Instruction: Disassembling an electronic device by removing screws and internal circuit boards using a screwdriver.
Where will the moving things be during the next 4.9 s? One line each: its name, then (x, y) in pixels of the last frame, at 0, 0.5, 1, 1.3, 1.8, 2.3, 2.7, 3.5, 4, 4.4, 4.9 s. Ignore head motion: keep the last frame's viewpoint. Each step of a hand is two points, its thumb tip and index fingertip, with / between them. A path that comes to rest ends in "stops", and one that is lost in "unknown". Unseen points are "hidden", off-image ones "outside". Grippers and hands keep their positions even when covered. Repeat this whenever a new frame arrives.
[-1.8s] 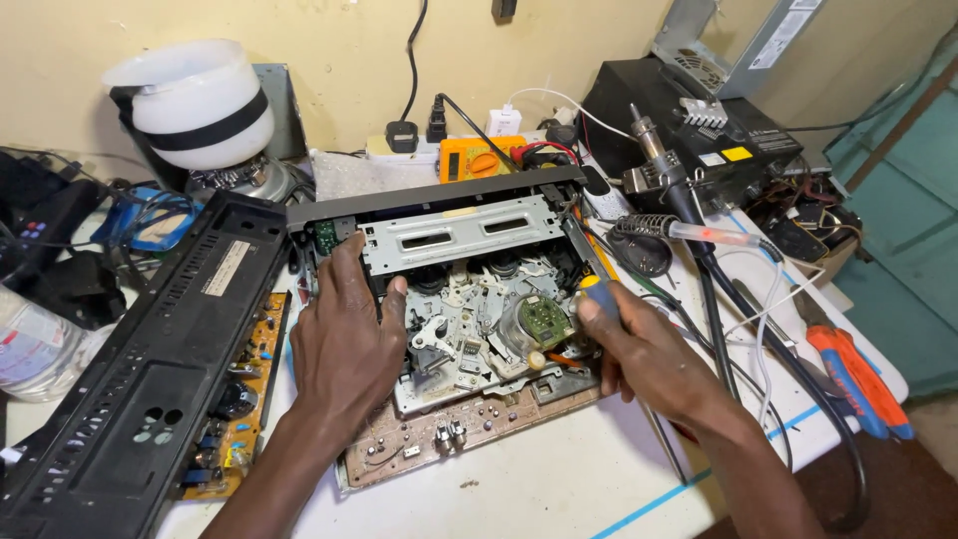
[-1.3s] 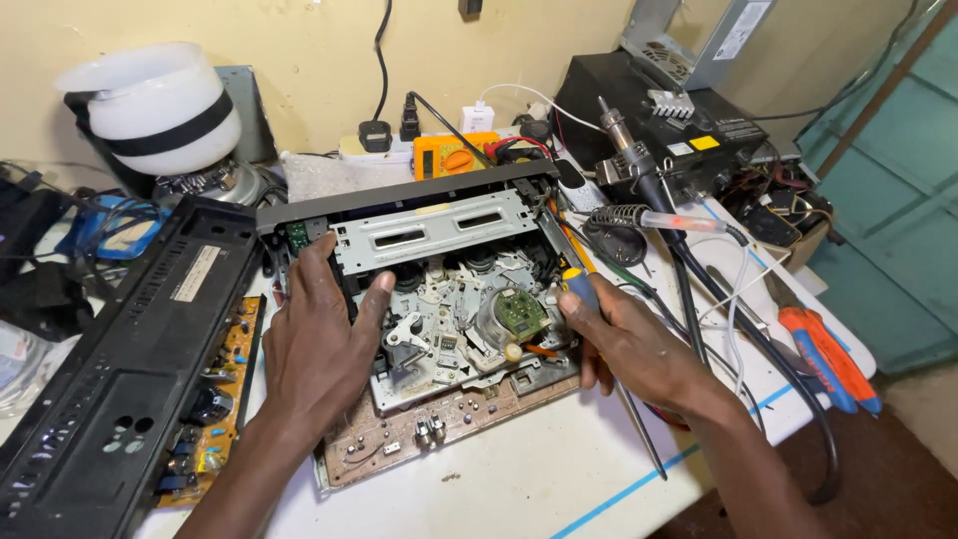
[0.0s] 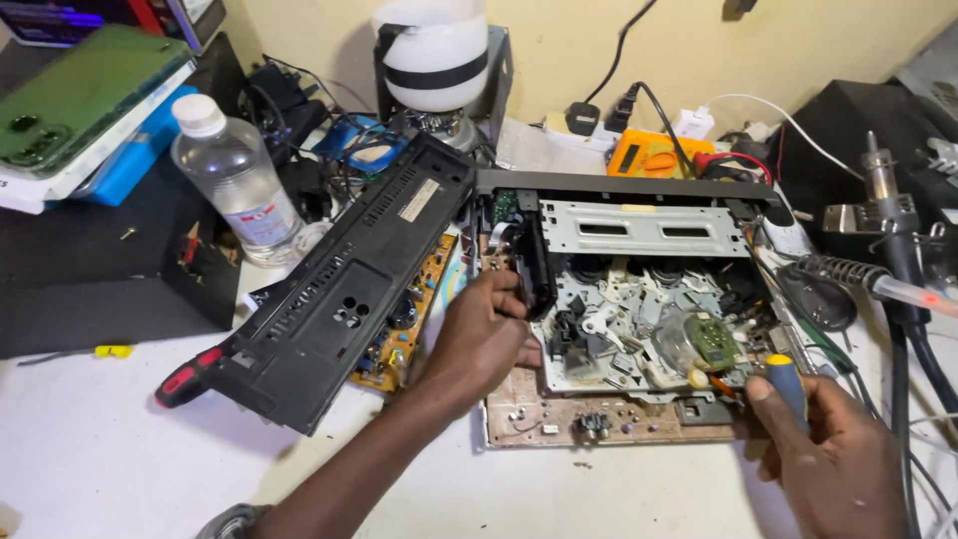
yellow and grey screwdriver: (793, 427) (792, 412) (691, 298) (595, 192) (569, 185) (576, 187) (573, 178) (572, 181) (592, 165) (594, 162) (570, 182)
open VCR chassis with tape mechanism: (629, 307) (625, 310) (633, 309) (626, 316) (628, 318) (631, 322) (633, 321) (653, 337) (630, 325) (617, 326) (610, 327)
left hand: (518, 339)/(520, 281) (496, 291)/(505, 259) (492, 288)/(499, 249) (491, 299)/(513, 256) (489, 304)/(521, 261) (494, 304)/(521, 261) (495, 306)/(525, 266) (559, 219)/(558, 171) (573, 211)/(571, 211) (547, 234)/(549, 222) (547, 236)/(547, 242)

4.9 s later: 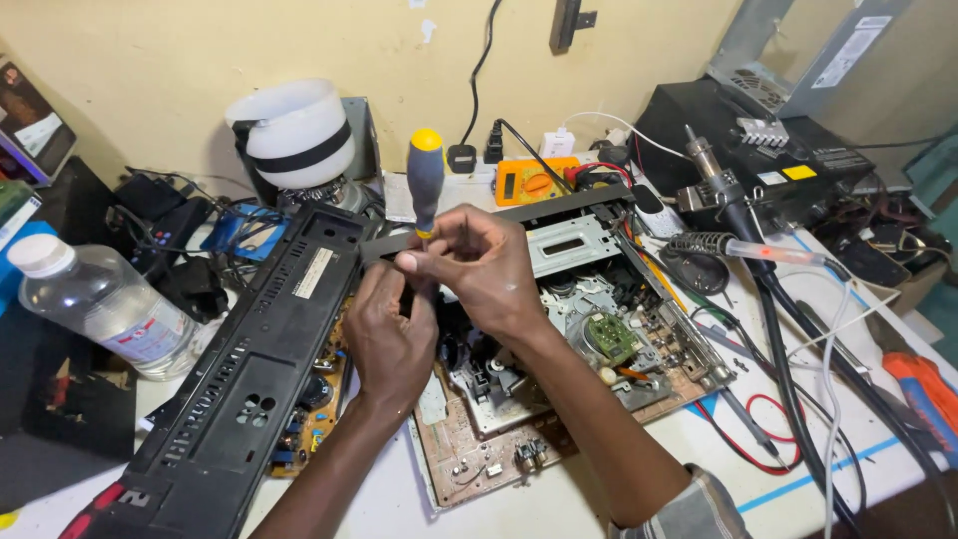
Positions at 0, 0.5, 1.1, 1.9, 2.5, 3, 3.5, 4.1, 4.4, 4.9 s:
yellow and grey screwdriver: (424, 228) (417, 228) (420, 234) (414, 218) (424, 226) (425, 220) (449, 219) (467, 216) (445, 236) (436, 234)
open VCR chassis with tape mechanism: (501, 344) (542, 325) (503, 348) (538, 323) (543, 327) (542, 328) (549, 326) stops
left hand: (424, 277)/(425, 283) (417, 317)/(418, 297) (412, 318)/(411, 296) (409, 322)/(416, 304) (408, 326)/(414, 306) (405, 324)/(414, 304) (413, 321)/(417, 306) (419, 321)/(418, 314) (416, 321)/(419, 314) (412, 327)/(416, 321)
right hand: (398, 264)/(417, 241) (408, 262)/(423, 246) (403, 266)/(418, 245) (408, 257)/(395, 236) (410, 260)/(391, 234) (409, 261)/(399, 242) (419, 249)/(412, 229) (436, 239)/(434, 223) (420, 244)/(417, 239) (409, 249)/(409, 240)

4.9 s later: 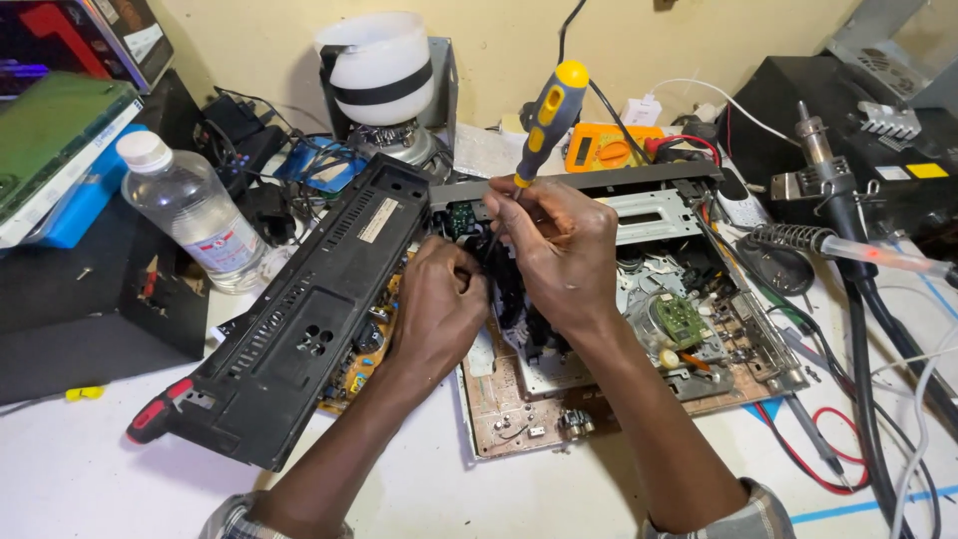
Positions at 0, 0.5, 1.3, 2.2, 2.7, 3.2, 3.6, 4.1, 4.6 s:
yellow and grey screwdriver: (522, 180) (513, 181) (510, 176) (542, 159) (532, 169) (511, 183) stops
right hand: (492, 192)/(493, 183) (487, 200)/(487, 182) (490, 213)/(498, 194) (512, 196)/(500, 176) (504, 197)/(501, 182) (491, 211)/(491, 195) (494, 207)/(493, 198) (494, 204)/(496, 195) (496, 211)/(512, 198)

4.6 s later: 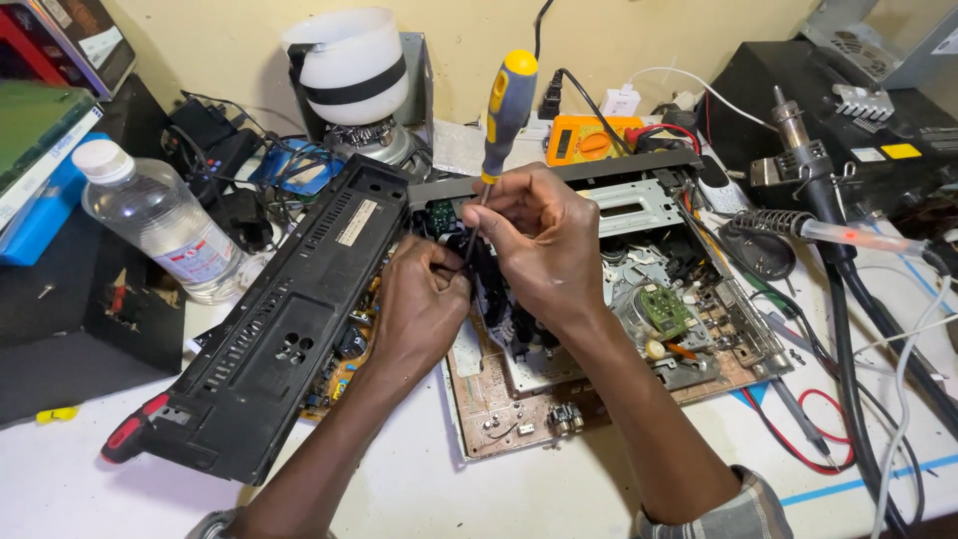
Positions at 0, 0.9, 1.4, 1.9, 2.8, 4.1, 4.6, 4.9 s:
yellow and grey screwdriver: (489, 177) (488, 178) (482, 180) (492, 171) (623, 133) (500, 265) (526, 291) (533, 296)
left hand: (458, 279)/(457, 268) (458, 278)/(458, 271) (461, 279)/(461, 271) (457, 277)/(456, 274) (464, 239)/(456, 213) (503, 286)/(511, 261) (528, 278)/(549, 295) (528, 282)/(544, 290)
right hand: (472, 207)/(488, 194) (467, 203)/(481, 200) (459, 212)/(466, 195) (472, 205)/(467, 190) (596, 176)/(576, 157) (540, 290)/(531, 287) (784, 262)/(781, 251) (790, 296)/(775, 277)

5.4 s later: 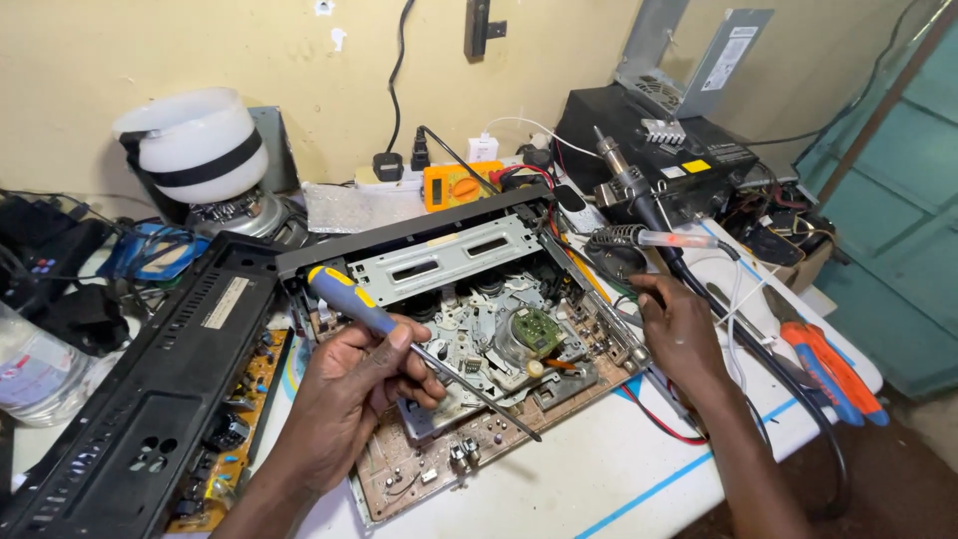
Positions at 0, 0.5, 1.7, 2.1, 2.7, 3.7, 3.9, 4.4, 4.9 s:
yellow and grey screwdriver: (407, 343) (406, 342) (407, 339) (408, 341) (413, 341) (422, 339) (432, 345) (603, 268) (615, 276)
soldering iron in coil stand: (618, 247) (618, 247) (633, 268) (645, 256) (635, 249) (620, 253) stops
left hand: (403, 333)/(425, 335) (406, 334)/(427, 335) (413, 337)/(431, 336) (411, 339)/(430, 335) (415, 339)/(435, 337) (427, 335)/(450, 335) (429, 341)/(460, 338) (412, 404)/(399, 422) (397, 392)/(384, 397)
right hand: (645, 297)/(632, 277) (635, 293)/(624, 273) (652, 317)/(641, 275) (639, 298)/(645, 254) (631, 287)/(635, 246) (538, 386)/(521, 351) (480, 392)/(461, 369) (612, 310)/(596, 309) (611, 313)/(600, 312)

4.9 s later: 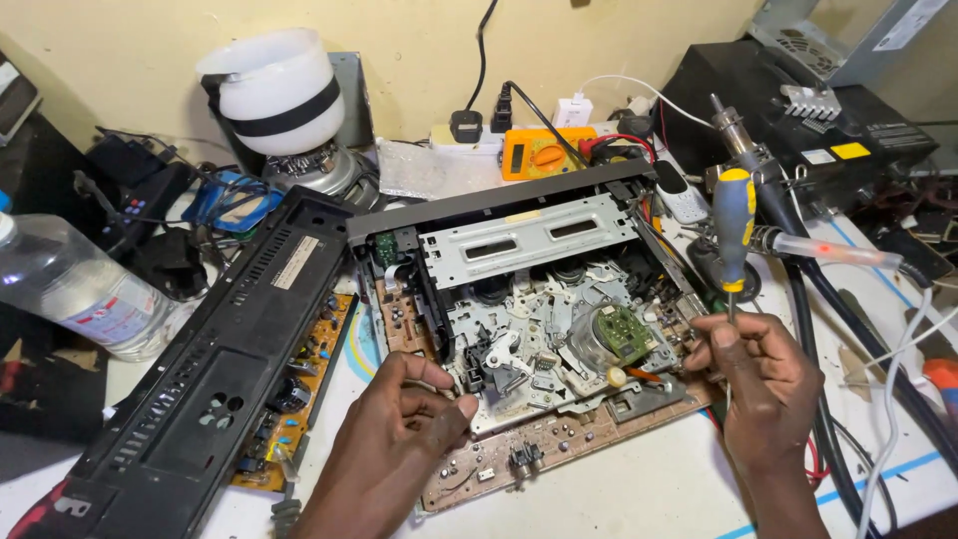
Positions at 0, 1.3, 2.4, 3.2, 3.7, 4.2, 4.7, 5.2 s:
yellow and grey screwdriver: (732, 287) (753, 376) (729, 389) (699, 377) (692, 373) (707, 372) (803, 354) (779, 382)
left hand: (468, 392)/(451, 391) (489, 454)/(462, 430) (494, 446)/(462, 409) (493, 446)/(465, 410) (494, 449)/(464, 414) (495, 448)/(465, 409) (481, 440)/(460, 406) (443, 404)/(437, 362)
right hand: (721, 331)/(705, 326) (752, 387)/(722, 412) (727, 399)/(700, 427) (668, 405)/(664, 385) (672, 396)/(675, 395) (677, 390)/(674, 386) (726, 354)/(737, 347) (716, 373)/(723, 393)

